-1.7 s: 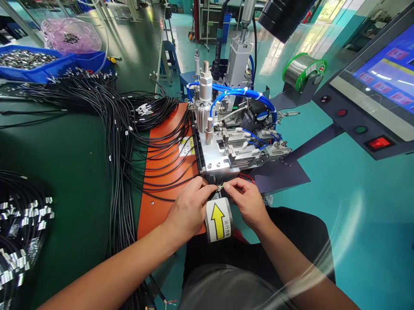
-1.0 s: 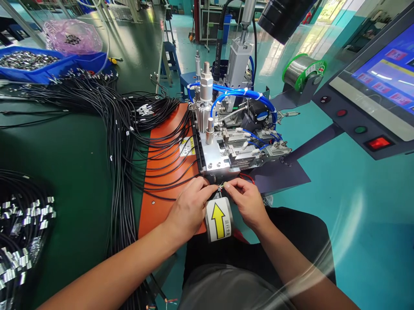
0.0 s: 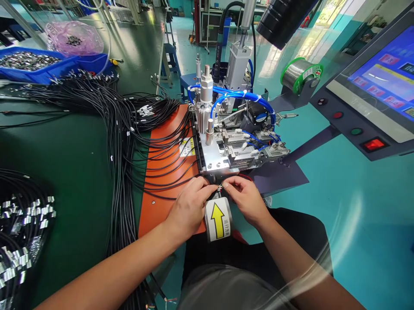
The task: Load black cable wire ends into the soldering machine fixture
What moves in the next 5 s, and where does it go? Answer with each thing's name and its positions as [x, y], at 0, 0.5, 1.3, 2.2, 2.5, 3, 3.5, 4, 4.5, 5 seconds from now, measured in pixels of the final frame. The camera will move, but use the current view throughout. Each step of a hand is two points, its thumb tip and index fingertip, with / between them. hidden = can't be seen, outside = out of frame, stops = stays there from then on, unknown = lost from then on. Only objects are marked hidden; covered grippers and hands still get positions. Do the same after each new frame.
right hand: [225, 183]/[223, 187] [225, 183]/[224, 187] [227, 184]/[224, 189] [224, 184]/[224, 191] [225, 184]/[224, 189] [222, 191]/[221, 198] [222, 189]/[223, 197] [226, 188]/[224, 191] [226, 186]/[225, 191] [226, 184]/[224, 189]

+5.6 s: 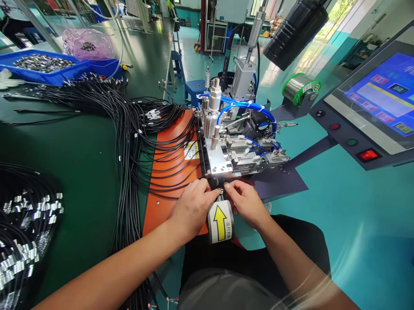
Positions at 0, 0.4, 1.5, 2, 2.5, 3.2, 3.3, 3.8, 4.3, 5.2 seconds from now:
black cable with stripped wire ends: [166, 197] [164, 199] [171, 190] stops
black cable with stripped wire ends: hidden hidden hidden hidden [122, 177] [148, 215] [150, 214] [155, 215] [169, 215] [166, 198]
left hand: [213, 196]/[219, 194] [207, 197]/[214, 195] [155, 169]/[155, 167] [131, 188]/[124, 186] [123, 179]/[119, 181] [152, 217]/[156, 218] [155, 211]/[154, 216] [135, 216]/[135, 209] [149, 215]/[149, 205] [222, 201]/[221, 204]
right hand: [227, 184]/[228, 195] [227, 186]/[229, 195] [233, 227]/[235, 239] [205, 255]/[208, 262] [163, 250]/[160, 254] [142, 223]/[148, 235] [144, 235]/[153, 240] [153, 223]/[153, 228] [183, 235]/[166, 226] [239, 199]/[243, 183]

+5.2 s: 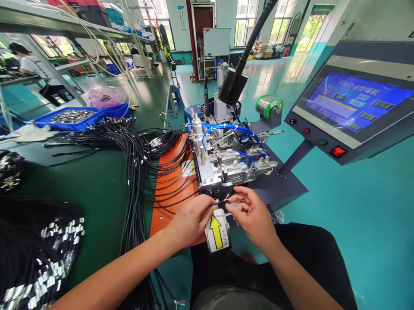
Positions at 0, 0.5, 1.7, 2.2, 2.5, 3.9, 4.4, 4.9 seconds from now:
right hand: [228, 205]/[233, 191] [235, 208]/[236, 196] [224, 205]/[219, 203] [226, 204]/[223, 200] [228, 200]/[223, 199] [226, 198]/[228, 207] [226, 199]/[227, 207] [225, 196]/[226, 204]

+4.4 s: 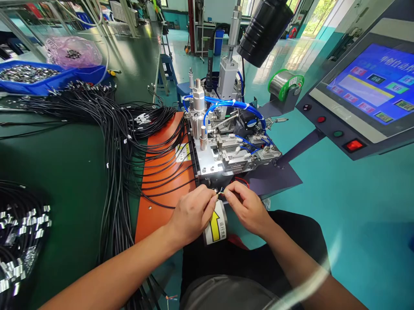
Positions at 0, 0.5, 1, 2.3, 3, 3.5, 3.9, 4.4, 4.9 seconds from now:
left hand: [216, 200]/[214, 205] [214, 196]/[214, 200] [209, 196]/[215, 194] [207, 195]/[214, 193] [205, 196]/[213, 194] stops
right hand: [227, 192]/[227, 200] [226, 187]/[226, 196] [222, 186]/[223, 195] stops

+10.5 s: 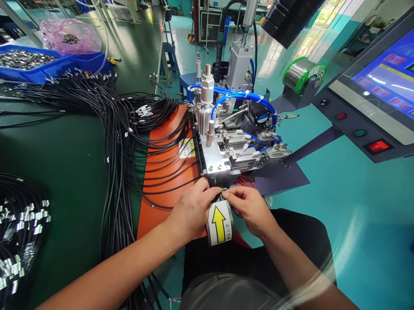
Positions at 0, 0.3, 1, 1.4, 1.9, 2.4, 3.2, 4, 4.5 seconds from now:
black cable with stripped wire ends: [162, 207] [162, 207] [162, 207] [161, 207] [161, 207] [161, 208] [160, 202] [158, 195] [149, 203]
left hand: [212, 196]/[221, 195] [213, 197]/[221, 196] [214, 198]/[221, 195] [213, 198]/[222, 193] [213, 198]/[221, 194] [212, 197]/[221, 193] [203, 195]/[212, 198] [207, 197]/[207, 200] [208, 213]/[206, 224]
right hand: [224, 193]/[223, 200] [224, 193]/[224, 199] [229, 189]/[227, 193] [229, 185]/[222, 188] [229, 187]/[224, 189] [225, 186]/[224, 190] [226, 184]/[226, 193] [236, 191]/[235, 199] [129, 293]/[139, 280]

